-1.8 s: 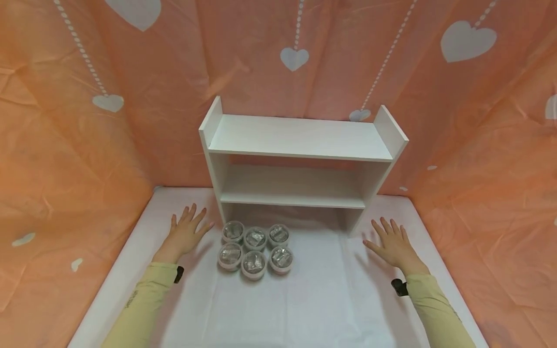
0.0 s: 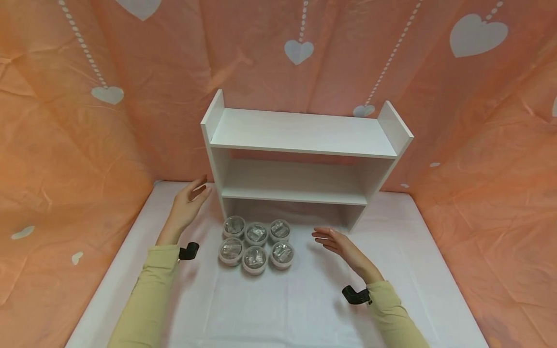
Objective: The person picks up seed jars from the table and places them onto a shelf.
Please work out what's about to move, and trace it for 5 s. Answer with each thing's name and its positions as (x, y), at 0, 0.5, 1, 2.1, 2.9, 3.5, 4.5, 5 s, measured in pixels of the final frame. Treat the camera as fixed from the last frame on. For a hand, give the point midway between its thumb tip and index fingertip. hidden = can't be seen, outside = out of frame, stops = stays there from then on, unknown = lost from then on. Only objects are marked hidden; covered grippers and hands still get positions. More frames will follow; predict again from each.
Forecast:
clear plastic seed jar with red label: (282, 254) (282, 254) (282, 254) (282, 254) (281, 255) (290, 254) (312, 236) (314, 229)
left hand: (205, 182) (208, 176) (211, 172) stops
right hand: (318, 231) (303, 236) (295, 240) (283, 254) (280, 255) (289, 253) (311, 236) (313, 229)

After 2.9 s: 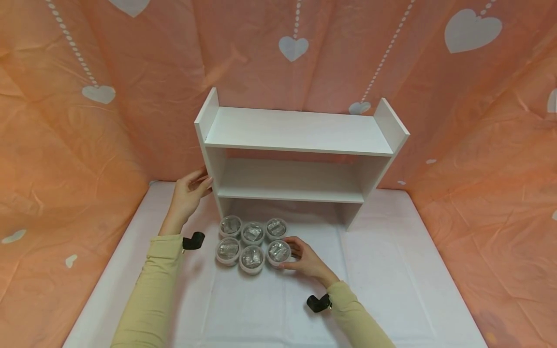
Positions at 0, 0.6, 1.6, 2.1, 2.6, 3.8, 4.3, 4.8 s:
clear plastic seed jar with red label: (278, 254) (288, 253) (309, 235) (311, 228) (305, 222) (285, 177) (279, 146) (277, 131)
right hand: (277, 254) (286, 252) (308, 235) (310, 228) (304, 220) (285, 174) (278, 142) (276, 124)

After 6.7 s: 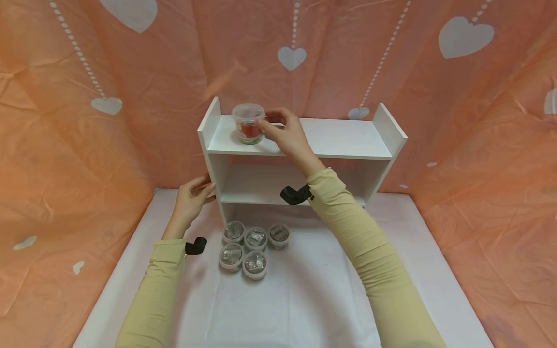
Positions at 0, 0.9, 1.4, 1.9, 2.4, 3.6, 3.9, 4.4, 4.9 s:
right hand: (257, 117) (287, 119) (297, 135) (298, 153) (294, 172) (287, 209) (285, 215) (281, 228) (275, 241)

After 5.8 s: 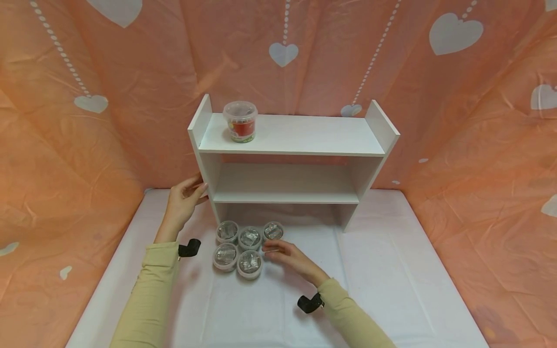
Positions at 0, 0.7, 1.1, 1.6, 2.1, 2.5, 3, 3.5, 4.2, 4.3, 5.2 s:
clear plastic seed jar with red label: (250, 264) (250, 264) (250, 264) (250, 264) (251, 264) (250, 264) (255, 264) (263, 263) (272, 259) (274, 257) (285, 239)
right hand: (263, 251) (255, 260) (253, 263) (252, 264) (250, 265) (250, 265) (255, 264) (262, 263) (271, 259) (273, 257) (284, 238)

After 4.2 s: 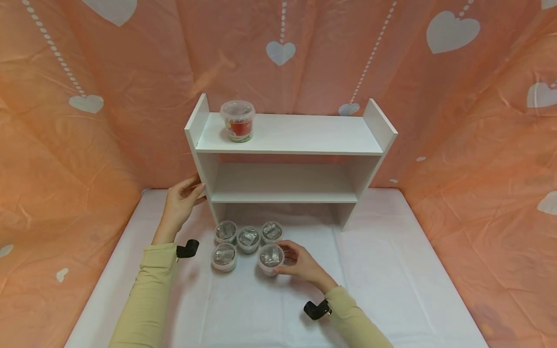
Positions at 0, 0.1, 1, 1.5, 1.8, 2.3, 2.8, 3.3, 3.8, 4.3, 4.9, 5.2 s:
clear plastic seed jar with red label: (271, 259) (272, 257) (283, 238) (288, 229) (290, 225) (294, 210) (293, 194) (293, 178) (291, 161) (294, 147) (291, 134) (292, 129)
right hand: (269, 259) (271, 257) (283, 238) (288, 229) (289, 224) (294, 208) (293, 192) (294, 174) (293, 158) (294, 143) (291, 128) (291, 122)

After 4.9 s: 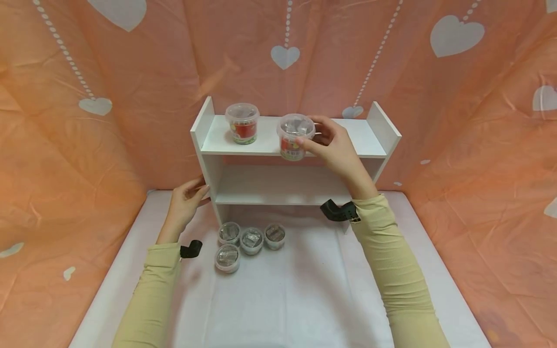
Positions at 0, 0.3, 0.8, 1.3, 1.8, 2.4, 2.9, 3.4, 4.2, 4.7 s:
clear plastic seed jar with red label: (295, 136) (296, 131) (293, 129) (289, 127) stops
right hand: (295, 130) (295, 125) (292, 122) (289, 119) (289, 118) (307, 121) (315, 129) (312, 149) (287, 186) (277, 205)

